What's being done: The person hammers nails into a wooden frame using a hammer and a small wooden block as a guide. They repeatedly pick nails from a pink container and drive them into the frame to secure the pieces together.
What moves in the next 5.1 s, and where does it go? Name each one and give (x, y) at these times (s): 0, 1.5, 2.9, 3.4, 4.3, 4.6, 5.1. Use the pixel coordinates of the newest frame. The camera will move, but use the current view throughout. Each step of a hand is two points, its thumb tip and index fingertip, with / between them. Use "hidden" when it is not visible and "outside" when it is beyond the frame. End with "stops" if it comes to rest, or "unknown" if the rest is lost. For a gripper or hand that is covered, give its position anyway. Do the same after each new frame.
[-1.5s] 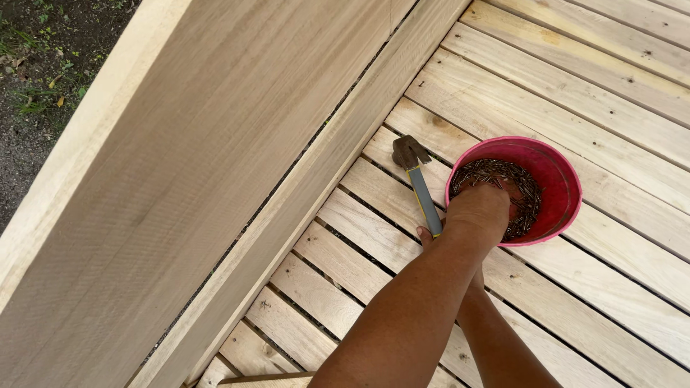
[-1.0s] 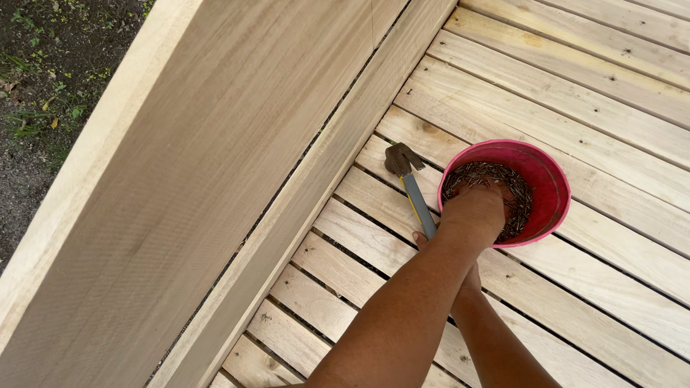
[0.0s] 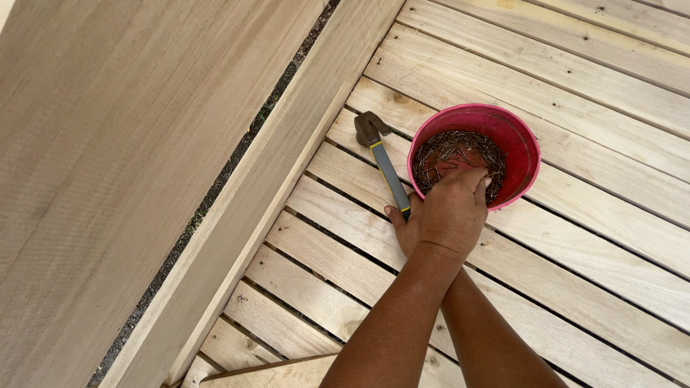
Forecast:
claw hammer with grey and yellow handle: (382, 158) (355, 186) (348, 171) (342, 190) (339, 184) (345, 182) (356, 191)
small metal nail: (491, 176) (309, 203) (306, 180) (304, 182) (306, 181) (310, 178) (313, 181)
left hand: (480, 188)/(478, 182) (309, 203)/(310, 197) (307, 178)/(306, 177) (303, 180)/(302, 177) (308, 181)/(305, 179) (310, 183)/(309, 180) (319, 218)/(313, 192)
right hand: (386, 206)/(409, 198) (373, 231)/(392, 231) (373, 223)/(393, 216) (370, 240)/(390, 231) (370, 237)/(391, 225) (372, 235)/(392, 229) (375, 247)/(395, 248)

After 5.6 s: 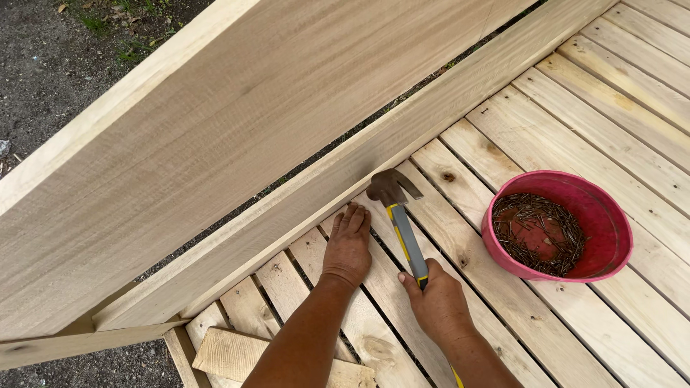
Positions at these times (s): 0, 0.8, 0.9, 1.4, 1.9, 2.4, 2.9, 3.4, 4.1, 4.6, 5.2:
claw hammer with grey and yellow handle: (400, 219) (402, 211) (410, 209) (404, 214) (408, 204) (410, 211) (399, 214) (422, 197) (408, 202) (421, 197) (399, 208)
right hand: (400, 272)/(419, 279) (406, 268)/(428, 276) (409, 265)/(429, 274) (406, 267)/(429, 272) (408, 257)/(430, 263) (410, 265)/(430, 270) (406, 268)/(428, 280) (422, 250)/(437, 266) (418, 250)/(437, 267) (416, 252)/(433, 270) (404, 249)/(429, 267)

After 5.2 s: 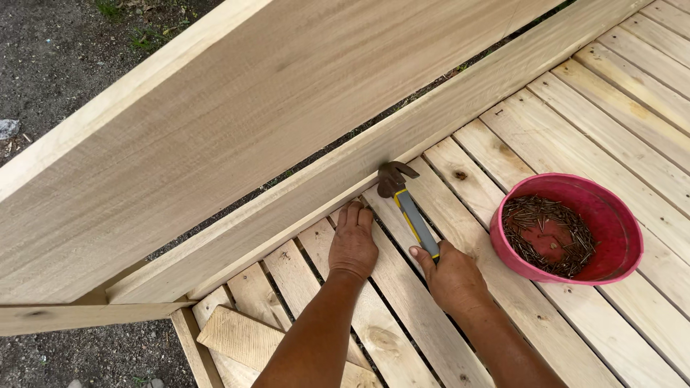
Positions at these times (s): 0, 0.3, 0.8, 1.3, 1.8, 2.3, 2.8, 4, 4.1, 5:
claw hammer with grey and yellow handle: (406, 205) (405, 209) (426, 221) (425, 221) (412, 220) (404, 224) (430, 220) (456, 208) (457, 206) (462, 205)
left hand: (363, 234)/(370, 215) (362, 232)/(368, 215) (376, 219)/(376, 185) (374, 222)/(376, 189) (363, 236)/(367, 212) (363, 241)/(369, 222) (372, 233)/(382, 227) (545, 262)/(542, 260) (546, 253)/(553, 255) (547, 213)/(553, 210)
right hand: (411, 246)/(434, 265) (410, 250)/(431, 270) (424, 261)/(439, 282) (422, 261)/(435, 284) (403, 261)/(417, 281) (406, 267)/(422, 289) (421, 257)/(429, 278) (447, 257)/(460, 269) (448, 253)/(461, 267) (451, 249)/(464, 269)

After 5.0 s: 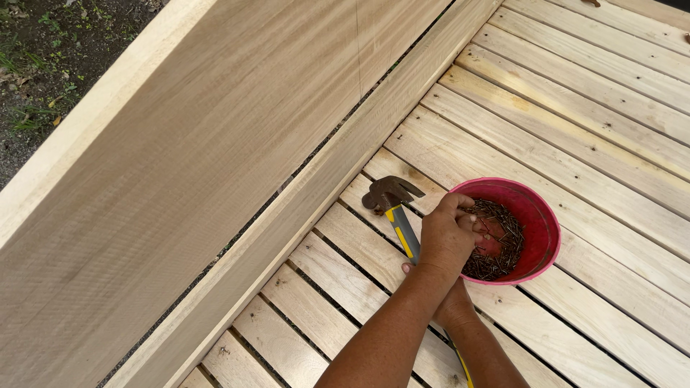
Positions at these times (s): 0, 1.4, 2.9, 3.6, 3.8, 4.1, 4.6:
claw hammer with grey and yellow handle: (400, 220) (384, 232) (378, 227) (367, 228) (383, 226) (383, 222) (417, 209)
small metal nail: (470, 210) (335, 211) (330, 222) (332, 224) (334, 225) (336, 225) (364, 208)
left hand: (471, 216)/(477, 211) (336, 216)/(336, 213) (328, 227)/(329, 221) (331, 229)/(332, 226) (332, 228)/(334, 225) (334, 232)/(337, 227) (364, 209)/(365, 202)
right hand: (400, 268)/(418, 281) (388, 279)/(401, 298) (374, 281)/(384, 298) (364, 278)/(375, 297) (364, 279)/(375, 297) (370, 273)/(380, 292) (408, 255)/(421, 272)

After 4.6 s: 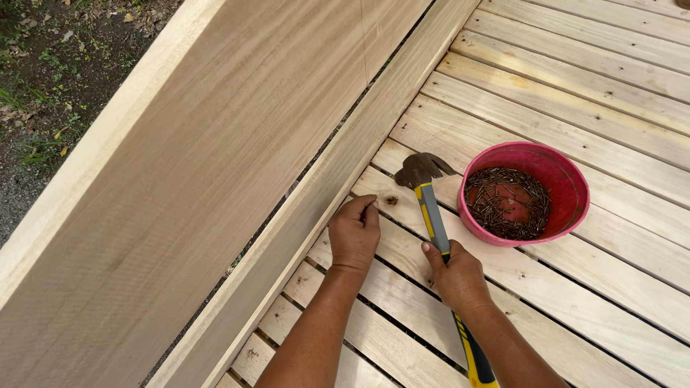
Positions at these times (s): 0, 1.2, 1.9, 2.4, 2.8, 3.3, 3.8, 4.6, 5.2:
claw hammer with grey and yellow handle: (427, 198) (431, 193) (437, 195) (441, 193) (452, 190) (448, 195) (452, 204) (436, 167) (412, 173)
pink plastic container of nails: (524, 194) (524, 194) (524, 194) (524, 194) (543, 179) (543, 181) (549, 177) (569, 107) (569, 107)
small metal nail: hidden (505, 199) (410, 191) (386, 207) (412, 188) (517, 191) (460, 183) (372, 211) (365, 224)
left hand: (375, 203)/(376, 196) (503, 203)/(504, 205) (405, 189)/(420, 186) (382, 204)/(386, 200) (409, 187)/(411, 182) (517, 202)/(516, 190) (456, 184)/(459, 177) (372, 213)/(372, 210) (365, 225)/(362, 223)
right hand: (424, 244)/(437, 261) (438, 255)/(451, 252) (437, 244)/(455, 254) (444, 241)/(462, 250) (458, 231)/(478, 242) (453, 240)/(477, 260) (456, 236)/(472, 241) (465, 193)/(481, 189) (444, 191)/(461, 186)

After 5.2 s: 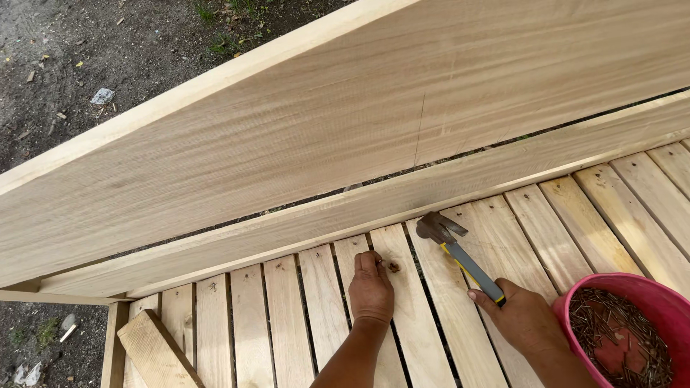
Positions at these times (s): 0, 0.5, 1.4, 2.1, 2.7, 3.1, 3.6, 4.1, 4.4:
claw hammer with grey and yellow handle: (457, 253) (463, 253) (466, 269) (445, 258) (458, 261) (432, 268) (447, 265) (428, 265) (433, 262)
small metal nail: (381, 262) (392, 247) (386, 256) (373, 238) (383, 237) stops
left hand: (379, 263)/(379, 260) (392, 248)/(393, 246) (391, 253)/(395, 253) (374, 237)/(373, 237) (386, 238)/(385, 237) (386, 238)/(386, 237) (386, 239)/(383, 233) (394, 261)/(396, 256) (396, 264)/(398, 257)
right hand: (471, 293)/(495, 301) (484, 299)/(496, 307) (491, 305)/(505, 311) (472, 302)/(486, 301) (475, 311)/(491, 317) (447, 309)/(466, 307) (461, 310)/(479, 312) (447, 304)/(467, 303) (446, 299)/(465, 302)

